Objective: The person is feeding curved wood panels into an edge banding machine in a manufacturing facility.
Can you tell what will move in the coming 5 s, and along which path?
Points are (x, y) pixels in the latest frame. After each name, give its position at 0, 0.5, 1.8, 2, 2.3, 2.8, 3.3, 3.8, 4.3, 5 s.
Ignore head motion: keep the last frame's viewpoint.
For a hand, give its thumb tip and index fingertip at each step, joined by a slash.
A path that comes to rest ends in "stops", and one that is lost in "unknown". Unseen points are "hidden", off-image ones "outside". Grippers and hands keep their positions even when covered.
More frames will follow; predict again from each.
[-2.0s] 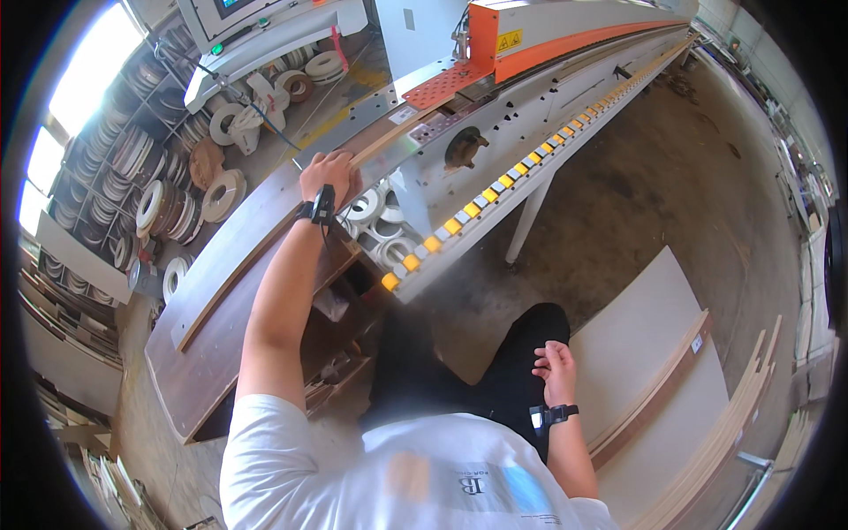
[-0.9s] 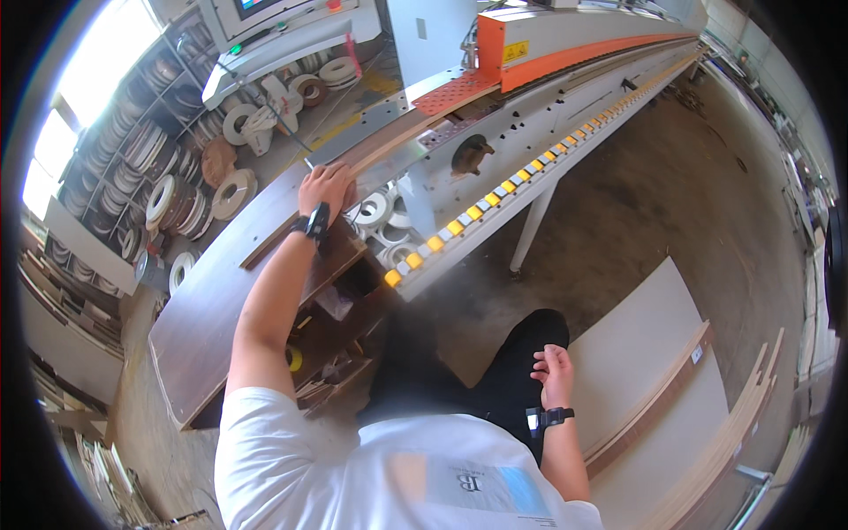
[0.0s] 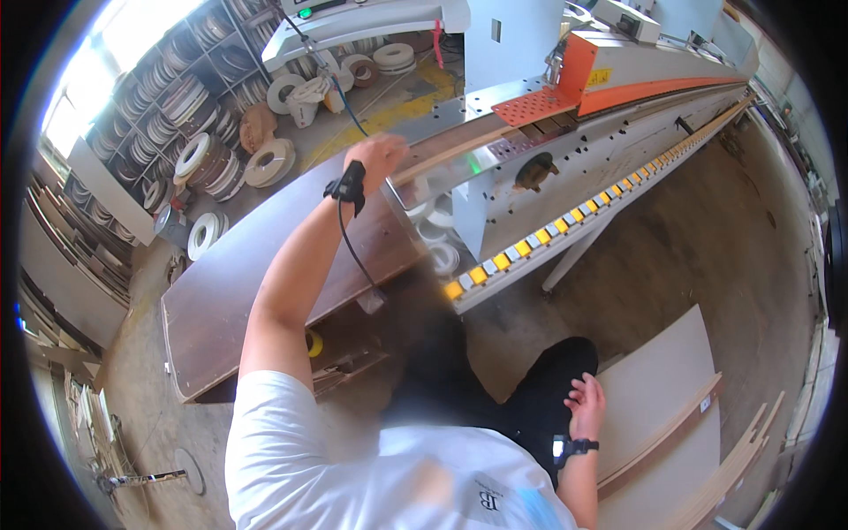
long brown wood-grain strip: (470, 134) (449, 115) hidden hidden hidden hidden hidden hidden hidden hidden
long brown wood-grain strip: (661, 448) (661, 448) (656, 490) (658, 489) (662, 486) (663, 477) (663, 473) (662, 470) (651, 453) (653, 427)
metal air blow gun with hose: (292, 26) hidden outside (671, 505) (602, 503) (663, 456) (606, 465) (622, 431) (602, 474) (612, 406)
left hand: (398, 145)/(396, 139) (313, 57)/(312, 52) (534, 493)/(547, 471) (598, 451)/(607, 435) (549, 441)/(553, 426) (592, 409)/(597, 392) (562, 413)/(563, 396) (573, 396)/(568, 378) (545, 433)/(547, 412) (553, 377)/(550, 351)
right hand: (591, 378)/(585, 374) (602, 481)/(598, 481) (534, 501)/(553, 515) (533, 502)/(548, 514) (540, 500)/(557, 512) (543, 495)/(564, 509) (560, 488)/(580, 503) (559, 488)/(582, 502) (541, 476)/(568, 490) (549, 470)/(579, 478)

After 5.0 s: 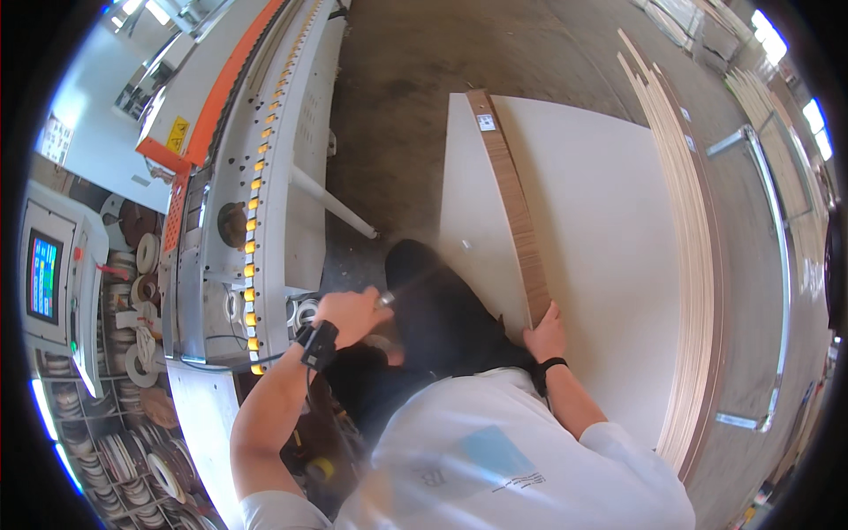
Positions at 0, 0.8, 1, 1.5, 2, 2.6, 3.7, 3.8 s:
long brown wood-grain strip: (517, 212) (527, 220) (527, 220) (527, 220) (528, 197) (654, 90) (214, 342) (208, 345)
metal air blow gun with hose: (404, 285) (85, 357) (83, 361) (79, 371) stops
left hand: (384, 308)/(364, 297) (101, 339)/(101, 347) (96, 354)/(97, 361) (145, 351)/(141, 345) (328, 360)/(327, 346) (383, 356)/(385, 345) (233, 372)/(215, 364) (227, 375)/(210, 368)
right hand: (526, 325)/(555, 297) (584, 280)/(591, 280) (592, 280)/(598, 286) (536, 214)/(557, 205) (539, 205)/(557, 197) (635, 102)/(649, 102) (390, 309)/(389, 294) (392, 309)/(391, 295)

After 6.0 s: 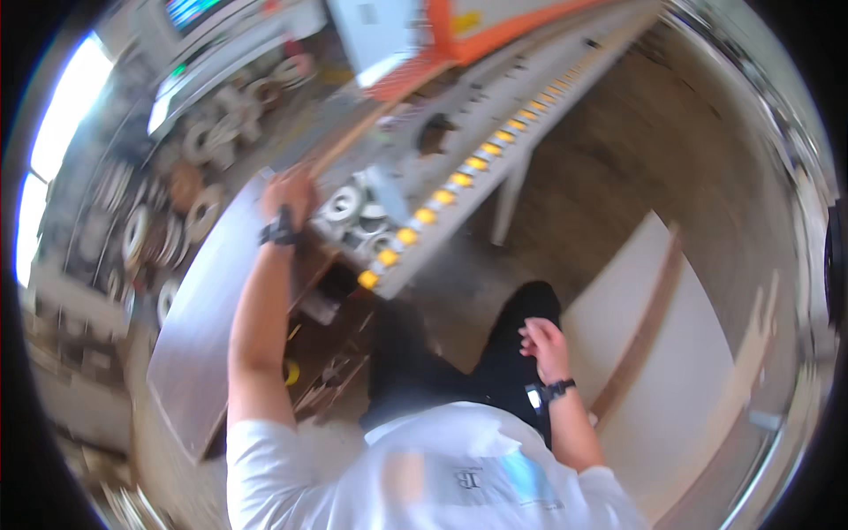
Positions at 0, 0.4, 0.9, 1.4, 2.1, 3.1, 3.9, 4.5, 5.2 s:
long brown wood-grain strip: (334, 143) (379, 110) (413, 80) hidden hidden hidden hidden hidden hidden
long brown wood-grain strip: (648, 331) (648, 331) (634, 347) (620, 287) (429, 276) (285, 209) (285, 189) (328, 156) (345, 129)
left hand: (305, 177)/(307, 167) (317, 154)/(322, 144) (319, 161)/(324, 153) (481, 249)/(506, 239) (401, 277)/(414, 255) (315, 184)/(312, 172) (315, 164)/(316, 154) (355, 127)/(355, 119) (280, 202)/(277, 190)
right hand: (533, 323)/(528, 320) (555, 330)/(554, 327) (598, 374)/(617, 383) (597, 386)/(624, 379) (592, 358)/(608, 346) (571, 437)/(591, 430) (617, 382)/(622, 386) (597, 370)/(607, 380) (621, 339)/(620, 347)

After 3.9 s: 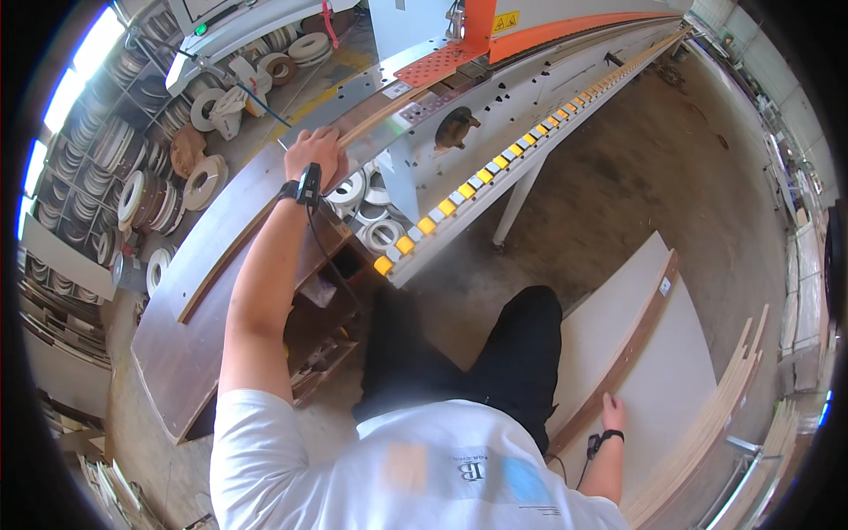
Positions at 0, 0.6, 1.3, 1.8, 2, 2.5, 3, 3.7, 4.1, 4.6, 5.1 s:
long brown wood-grain strip: (302, 163) (349, 135) (372, 110) (383, 98) (415, 91) (444, 77) hidden hidden hidden hidden hidden
long brown wood-grain strip: (631, 358) (627, 351) (620, 354) (615, 351) (628, 362) (734, 383) (669, 360) (627, 368) (585, 327) (468, 267) (321, 181)
left hand: (336, 141)/(338, 131) (381, 110)/(381, 101) (294, 176)/(293, 164) (330, 141)/(331, 126) (338, 149)/(344, 137) (346, 164)/(352, 146) (524, 281)/(551, 272) (491, 215)/(533, 177) (495, 302)/(536, 267) (429, 276)/(443, 250) (309, 206)/(304, 184)
right hand: (606, 393)/(610, 398) (588, 380)/(596, 391) (614, 352)/(611, 360) (612, 352)/(607, 360) (624, 360)/(620, 365) (735, 386)/(732, 377) (662, 369)/(674, 358) (622, 381)/(630, 366) (589, 347)/(592, 332) (531, 338)/(527, 321) (521, 341)/(522, 332)

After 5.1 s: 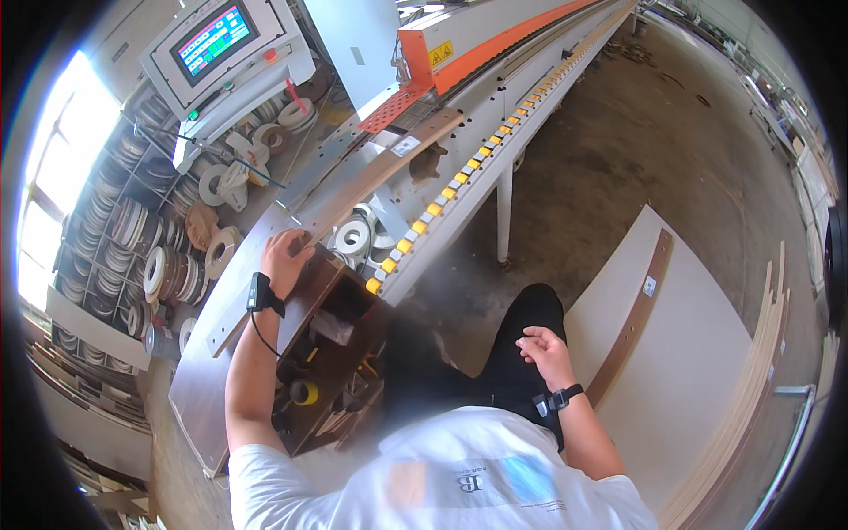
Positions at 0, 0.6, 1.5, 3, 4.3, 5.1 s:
long brown wood-grain strip: (315, 225) (307, 205) (341, 170) (395, 118) hidden hidden
long brown wood-grain strip: (629, 337) (629, 337) (629, 337) (627, 338) (639, 332) (705, 350)
left hand: (311, 248)/(304, 231) (324, 194)/(323, 191) (354, 167)/(351, 156) (327, 194)/(327, 181) (328, 199)/(330, 194) (332, 198)/(333, 191)
right hand: (523, 338)/(524, 330) (532, 334)/(532, 328) (547, 330)/(545, 326) (613, 350)/(630, 356) (633, 345)/(639, 351) (700, 337)/(701, 335)

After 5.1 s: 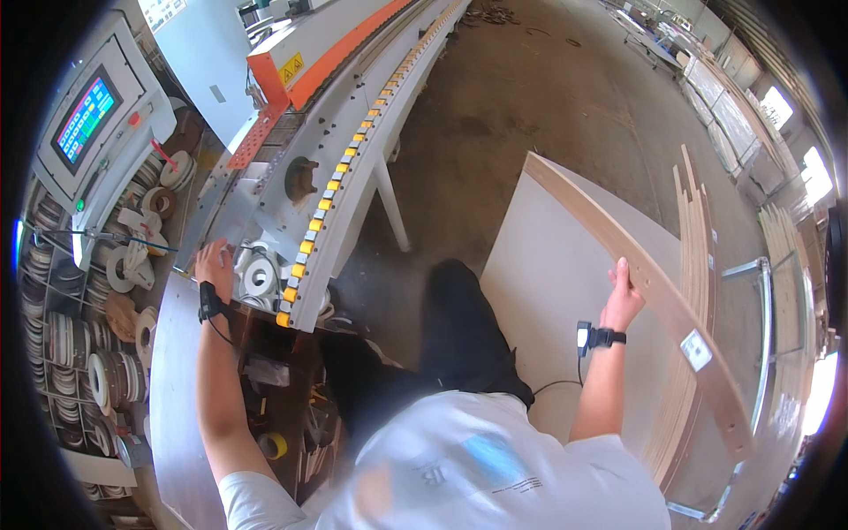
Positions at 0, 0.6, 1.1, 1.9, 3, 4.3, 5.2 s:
long brown wood-grain strip: (632, 261) (473, 238) (312, 276) (203, 281) (220, 228) (268, 142) hidden
metal air blow gun with hose: (73, 232) (73, 232) (73, 232) (73, 232) (73, 232) (89, 210) (452, 365)
left hand: (223, 246)/(222, 239) (439, 271)/(453, 249) (303, 298)/(297, 275) (217, 258)/(213, 249) (225, 230)/(218, 220) (100, 200)/(110, 192) (405, 357)/(393, 329)
right hand: (623, 251)/(623, 249) (501, 255)/(497, 241) (452, 295)/(448, 289) (449, 299)/(447, 297) (468, 287)/(466, 290) (569, 387)/(565, 389) (549, 397)/(540, 405)

